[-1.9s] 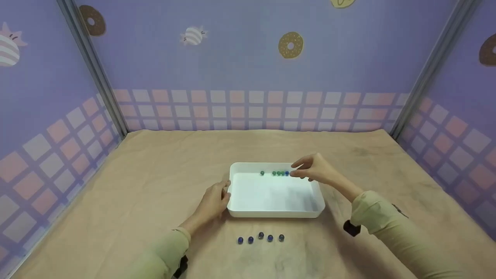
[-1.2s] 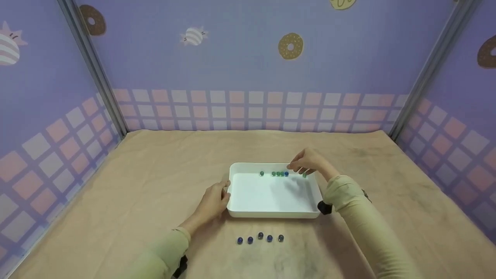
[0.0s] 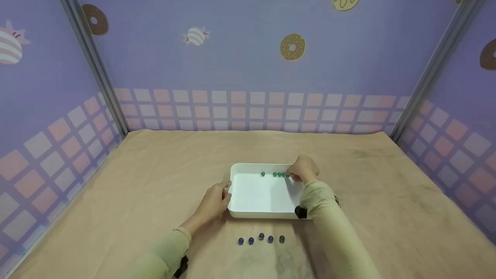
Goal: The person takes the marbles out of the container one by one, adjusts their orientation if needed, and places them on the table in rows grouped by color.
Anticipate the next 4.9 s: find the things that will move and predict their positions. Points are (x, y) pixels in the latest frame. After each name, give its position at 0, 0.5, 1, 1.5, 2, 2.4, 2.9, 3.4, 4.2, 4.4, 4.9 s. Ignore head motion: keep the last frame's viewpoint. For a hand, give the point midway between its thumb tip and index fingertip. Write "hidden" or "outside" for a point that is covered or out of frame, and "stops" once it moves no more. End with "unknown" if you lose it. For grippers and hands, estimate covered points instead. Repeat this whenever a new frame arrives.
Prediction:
blue marble: (288, 175) (288, 175) (288, 175) (287, 174) (287, 171) (287, 172) (288, 182) (289, 205) (291, 230) (291, 236) (290, 238)
right hand: (287, 172) (287, 173) (288, 173) (287, 172) (285, 168) (285, 170) (284, 180) (286, 204) (288, 228) (287, 232) (287, 236)

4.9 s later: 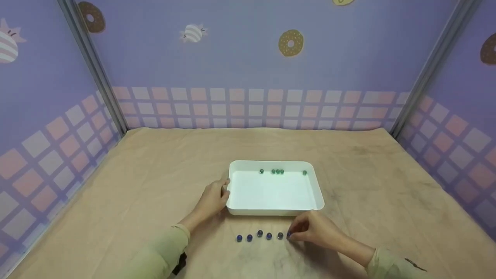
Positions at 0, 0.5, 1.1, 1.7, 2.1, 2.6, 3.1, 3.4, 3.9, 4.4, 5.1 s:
right hand: (286, 232) (287, 232) (286, 233) (286, 233) (287, 232) (292, 229) (296, 225) (299, 223) (306, 212) (311, 199) (315, 182)

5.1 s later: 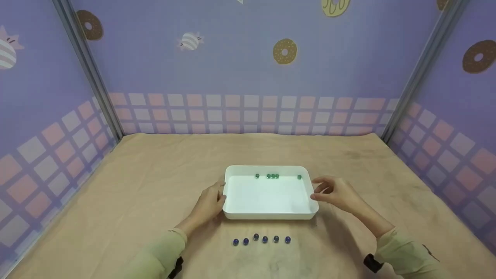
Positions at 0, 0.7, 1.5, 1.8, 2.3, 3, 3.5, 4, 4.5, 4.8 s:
left hand: (222, 185) (222, 185) (220, 183) (220, 181) (220, 174) (242, 159) (252, 157) (252, 149) (251, 158) (251, 165)

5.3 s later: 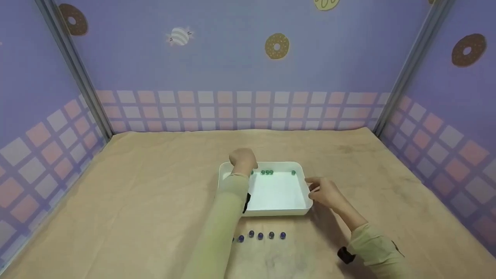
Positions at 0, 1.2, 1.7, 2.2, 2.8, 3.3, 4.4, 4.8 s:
green marble: (251, 172) hidden hidden (257, 168) (270, 177) (272, 193) (250, 218) (245, 227)
left hand: (249, 163) (248, 161) (250, 173) (255, 166) (269, 175) (271, 191) (249, 216) (245, 224)

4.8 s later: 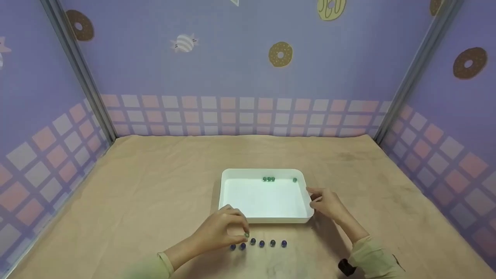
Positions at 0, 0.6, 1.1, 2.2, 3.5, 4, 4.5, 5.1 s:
green marble: (246, 236) (274, 243) (284, 248) (286, 252) stops
left hand: (246, 232) (273, 240) (283, 245) (285, 250) (289, 245) (289, 227) (283, 186) (272, 161)

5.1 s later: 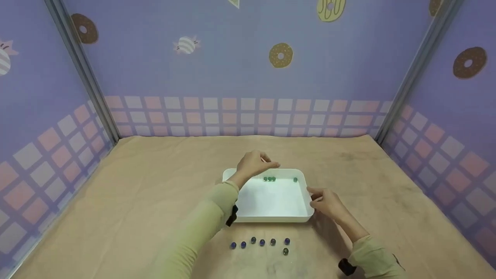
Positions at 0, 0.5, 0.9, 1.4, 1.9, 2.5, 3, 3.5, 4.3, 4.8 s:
green marble: (266, 179) (266, 179) (266, 179) (266, 179) (266, 179) hidden hidden (277, 180) (281, 190) (282, 200)
left hand: (272, 161) (266, 162) (265, 164) (265, 167) (262, 176) (263, 183) (264, 183) (274, 179) (278, 188) (280, 198)

